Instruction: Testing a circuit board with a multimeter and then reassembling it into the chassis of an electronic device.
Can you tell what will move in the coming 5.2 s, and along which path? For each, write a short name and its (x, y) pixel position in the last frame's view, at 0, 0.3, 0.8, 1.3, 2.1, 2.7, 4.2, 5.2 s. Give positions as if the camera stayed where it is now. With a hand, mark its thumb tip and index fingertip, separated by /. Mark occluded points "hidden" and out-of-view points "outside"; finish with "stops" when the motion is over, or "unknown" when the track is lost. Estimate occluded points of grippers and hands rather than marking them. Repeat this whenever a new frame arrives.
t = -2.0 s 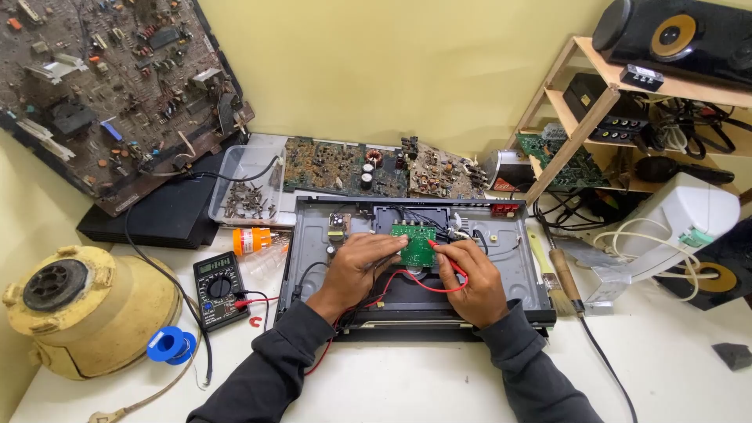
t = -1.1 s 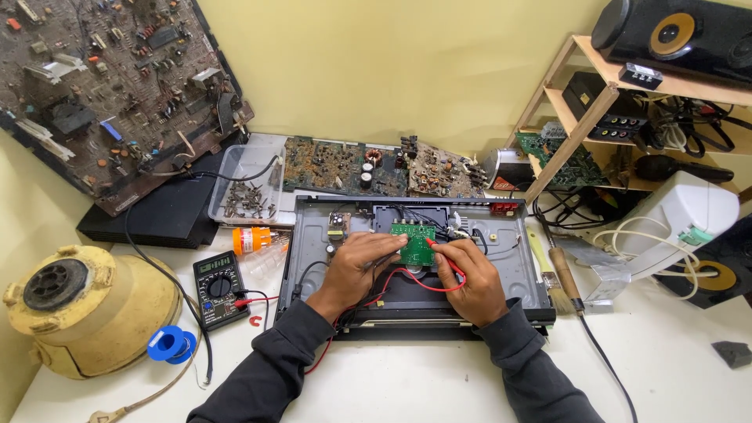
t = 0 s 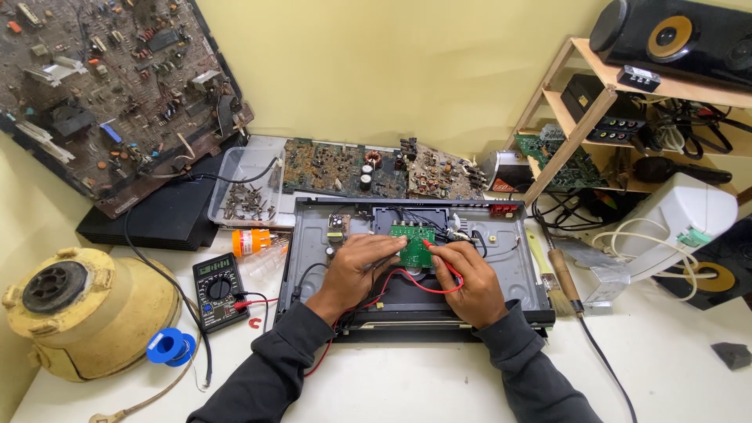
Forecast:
red multimeter probe: (442, 258) (442, 259) (442, 259) (442, 259) (453, 257) (457, 257) (452, 274) (451, 273)
left hand: (399, 257)/(407, 241) (399, 257)/(407, 242) (399, 258)/(407, 242) (400, 258)/(408, 242) (399, 257)/(407, 242) (398, 257)/(406, 241) (405, 271)/(410, 264) (405, 272)/(410, 264)
right hand: (435, 258)/(429, 248) (435, 258)/(429, 248) (434, 260)/(427, 248) (432, 259)/(426, 247) (447, 253)/(440, 246) (454, 252)/(446, 247) (449, 262)/(439, 272) (447, 261)/(439, 272)

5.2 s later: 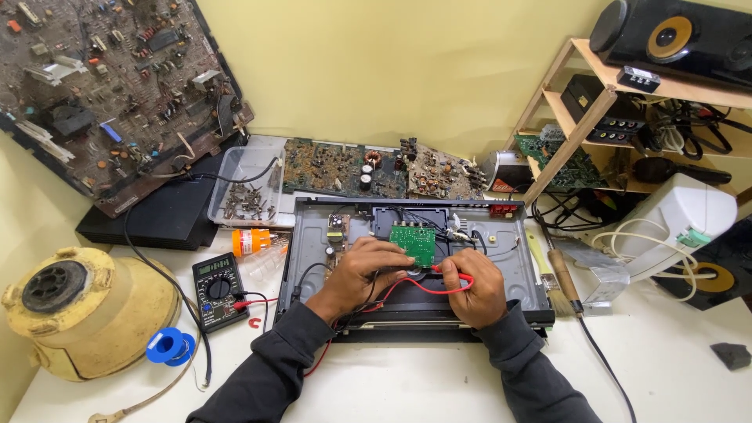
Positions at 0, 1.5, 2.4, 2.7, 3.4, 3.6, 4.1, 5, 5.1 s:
red multimeter probe: (451, 273) (449, 274) (448, 273) (451, 268) (438, 265) stops
black multimeter probe: (390, 269) (382, 265) (370, 252) stops
left hand: (406, 271)/(410, 264) (401, 263)/(408, 252) (389, 247)/(393, 240) stops
right hand: (447, 261)/(440, 271) (444, 262)/(435, 270) (444, 262)/(436, 270) (445, 262)/(436, 261) (427, 263)/(424, 256) stops

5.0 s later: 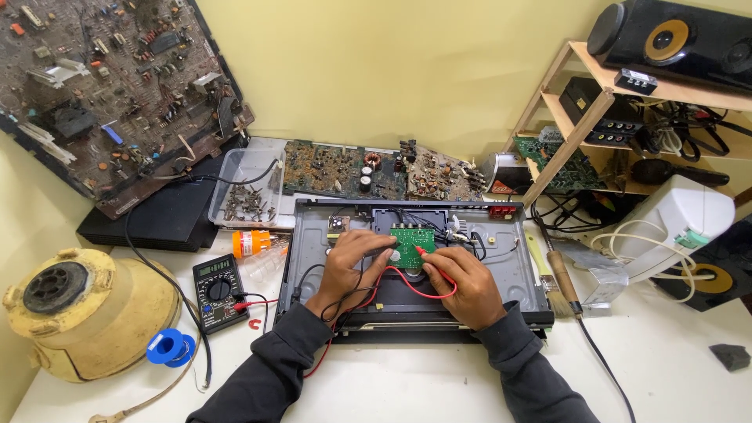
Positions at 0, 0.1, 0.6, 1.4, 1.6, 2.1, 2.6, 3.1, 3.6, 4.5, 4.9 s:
red multimeter probe: (436, 266) (436, 266) (436, 265) (434, 264) (434, 264) (449, 259) (438, 259) (436, 261) (436, 261) (452, 263) (444, 276)
right hand: (426, 265)/(422, 258) (426, 265)/(422, 258) (426, 266)/(422, 258) (424, 267)/(420, 259) (424, 267)/(420, 258) (441, 257)/(437, 248) (428, 263)/(423, 255) (428, 264)/(422, 259) (427, 264)/(422, 259) (443, 263)/(442, 269) (431, 277)/(430, 283)

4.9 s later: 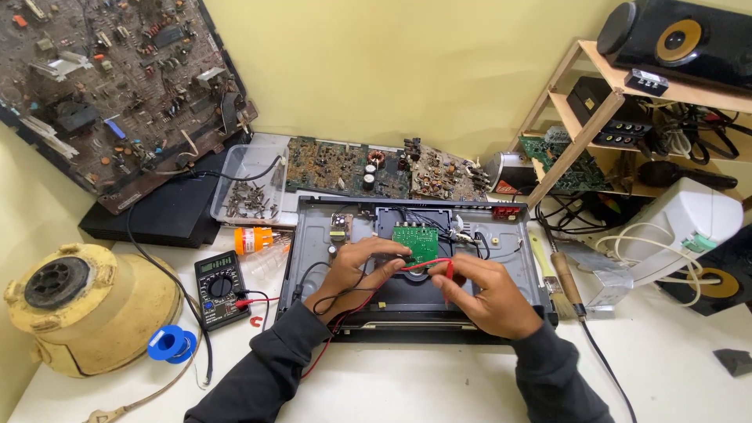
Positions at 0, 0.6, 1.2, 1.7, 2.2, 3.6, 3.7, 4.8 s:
small green circuit board: (416, 246) (416, 246) (416, 246) (416, 246) (416, 246) (411, 245) (414, 240) (376, 207)
red multimeter probe: (449, 277) (454, 356) (422, 384) (433, 404) (452, 395) stops
black multimeter probe: (385, 257) (398, 333) (385, 360) (400, 373) (400, 383) (383, 371) stops
left hand: (402, 259)/(410, 251) (406, 330)/(415, 326) (392, 364)/(385, 366) (407, 384)/(408, 368) (415, 384)/(425, 368) (396, 267)/(400, 228) (399, 264)/(402, 222) (374, 237)/(344, 177)
right hand: (435, 278)/(434, 284) (433, 370)/(456, 369) (435, 414)/(435, 383) (437, 409)/(425, 365) (430, 327)/(439, 320) (433, 271)/(427, 245) (433, 271)/(438, 233) (458, 265)/(470, 232)

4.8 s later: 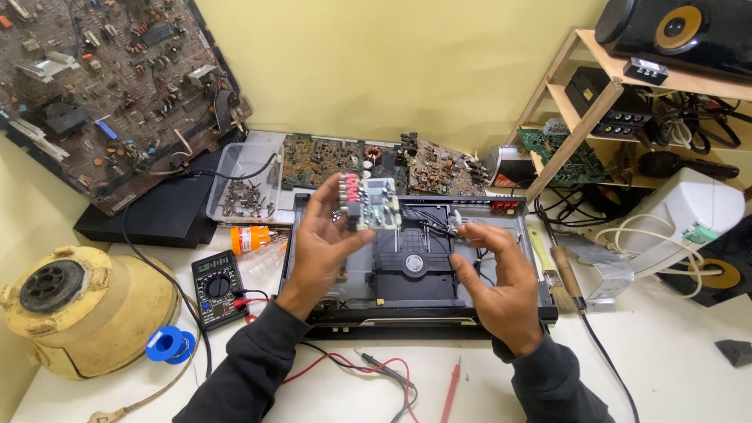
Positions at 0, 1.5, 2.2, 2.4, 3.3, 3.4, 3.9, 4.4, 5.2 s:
small green circuit board: (371, 203) (421, 281) (419, 282) (424, 259) (413, 252) (414, 253) (467, 229) (515, 225) (493, 221)
black internal wire bundle: (443, 228) (443, 228) (443, 228) (443, 228) (443, 228) (443, 228) (443, 228) (443, 228) (470, 241)
left hand: (370, 234)/(338, 174) (400, 307)/(415, 231) (397, 299)/(412, 232) (412, 299)/(403, 214) (397, 288)/(396, 214) (399, 290)/(397, 215) (411, 273)/(408, 219) (411, 277)/(419, 241) (458, 251)/(458, 238)
right hand: (455, 261)/(466, 228) (428, 327)/(436, 227) (438, 274)/(428, 259) (448, 260)/(440, 246) (438, 299)/(442, 242) (440, 297)/(445, 239) (484, 237)/(481, 212) (526, 231)/(527, 219) (501, 227)/(499, 219)

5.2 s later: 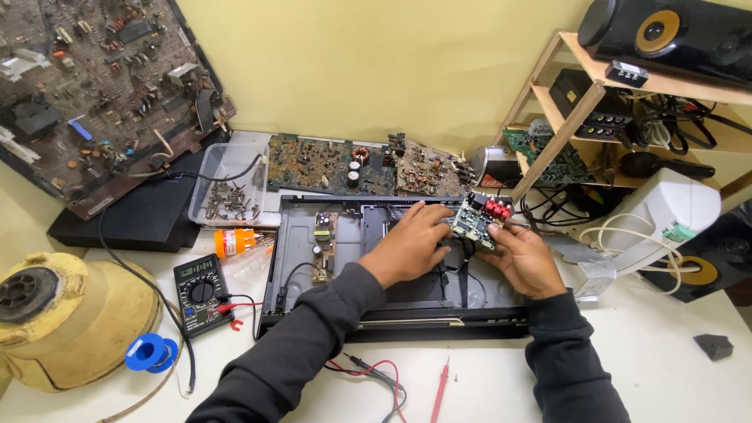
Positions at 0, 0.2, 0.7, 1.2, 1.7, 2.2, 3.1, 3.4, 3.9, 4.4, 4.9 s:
small green circuit board: (482, 220) (483, 215) (500, 211) (488, 224) (480, 226) (470, 223) (469, 220) (466, 220) stops
black internal wire bundle: (458, 241) (459, 239) (451, 248) (444, 266) (440, 266) stops
left hand: (447, 250)/(447, 237) (451, 246)/(452, 229) (441, 248)/(458, 238) (426, 268)/(445, 252) stops
right hand: (490, 226)/(487, 217) (492, 220)/(485, 213) (505, 219)/(503, 196) (498, 229)/(506, 213) (495, 226)/(499, 219) (483, 221)/(488, 218) (488, 217)/(499, 219) (479, 217)/(491, 220) (481, 219)/(496, 227) (475, 246)/(467, 224) (467, 237)/(464, 225)

